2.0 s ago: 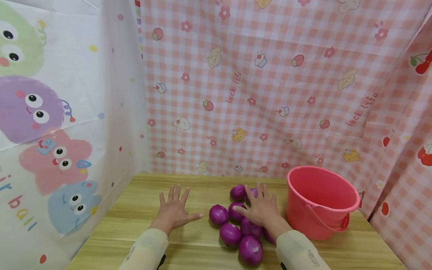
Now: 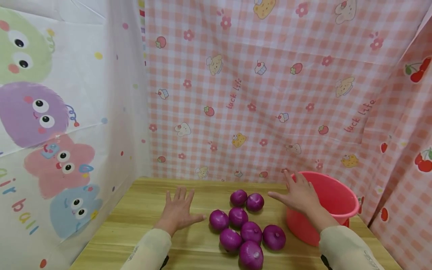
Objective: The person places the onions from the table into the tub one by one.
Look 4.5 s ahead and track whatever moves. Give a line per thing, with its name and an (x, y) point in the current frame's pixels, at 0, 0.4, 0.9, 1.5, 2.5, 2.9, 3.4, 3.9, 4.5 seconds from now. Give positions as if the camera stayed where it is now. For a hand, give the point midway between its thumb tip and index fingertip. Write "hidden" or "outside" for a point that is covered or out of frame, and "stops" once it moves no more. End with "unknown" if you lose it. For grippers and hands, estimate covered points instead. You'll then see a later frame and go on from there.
right hand: (273, 179) (290, 181) (309, 183) (329, 191) (331, 195) (331, 196) (334, 196) stops

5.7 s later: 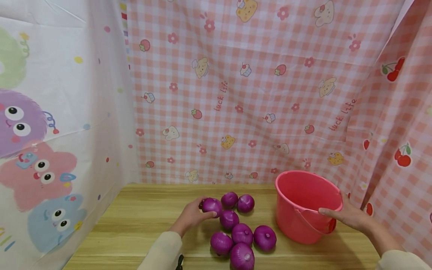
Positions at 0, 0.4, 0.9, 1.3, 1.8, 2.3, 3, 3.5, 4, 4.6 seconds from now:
purple onion: (212, 208) (224, 197) (245, 188) (263, 183) (281, 181) (292, 184) (299, 196) (303, 205) stops
left hand: (213, 203) (224, 191) (244, 183) (260, 178) (279, 177) (290, 179) (282, 174) (246, 172) (220, 182) (211, 192)
right hand: (322, 194) (321, 194) (322, 194) (322, 194) (321, 195) (320, 195) (317, 204) (320, 209) (317, 206) (318, 206)

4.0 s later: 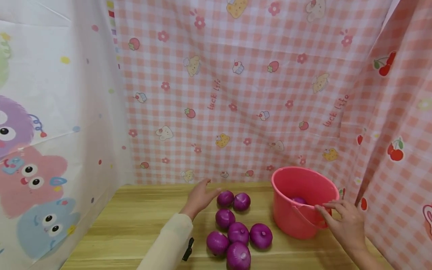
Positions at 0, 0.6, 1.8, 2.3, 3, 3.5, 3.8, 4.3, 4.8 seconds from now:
purple onion: (217, 243) (217, 243) (217, 243) (217, 243) (219, 242) (219, 242) (219, 243) (216, 239) (214, 228)
left hand: (215, 182) (207, 191) (208, 218) (211, 224) (215, 231) (216, 234) (216, 235) (214, 232) (212, 222)

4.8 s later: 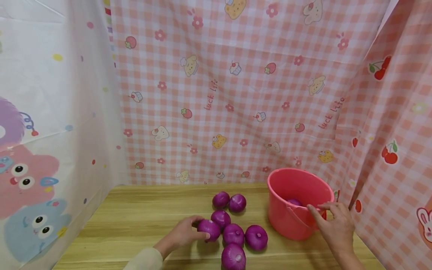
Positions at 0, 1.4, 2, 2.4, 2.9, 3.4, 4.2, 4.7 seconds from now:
purple onion: (209, 230) (226, 204) (246, 190) (258, 186) (272, 179) (284, 181) hidden hidden
left hand: (207, 223) (225, 198) (243, 185) (254, 180) (269, 175) (280, 178) (261, 173) (241, 172)

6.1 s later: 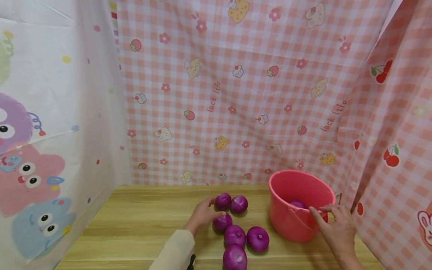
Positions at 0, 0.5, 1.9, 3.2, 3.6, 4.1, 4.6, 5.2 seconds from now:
purple onion: (223, 222) (223, 222) (221, 220) (217, 192) (223, 184) (234, 179) (253, 177) (280, 180)
left hand: (220, 202) (220, 209) (220, 214) (216, 186) (222, 179) (233, 174) (250, 171) (276, 176)

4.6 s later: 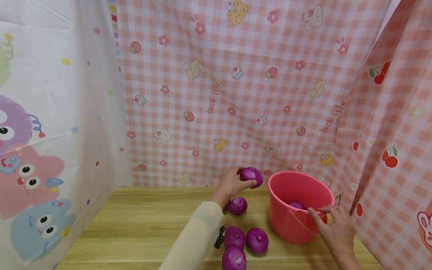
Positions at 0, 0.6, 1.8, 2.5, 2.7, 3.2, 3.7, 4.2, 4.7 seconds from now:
purple onion: (251, 178) (278, 181) hidden hidden hidden hidden hidden hidden hidden
left hand: (249, 173) (275, 177) (256, 179) (240, 190) (236, 195) (229, 210) (226, 230) (227, 247) (230, 252)

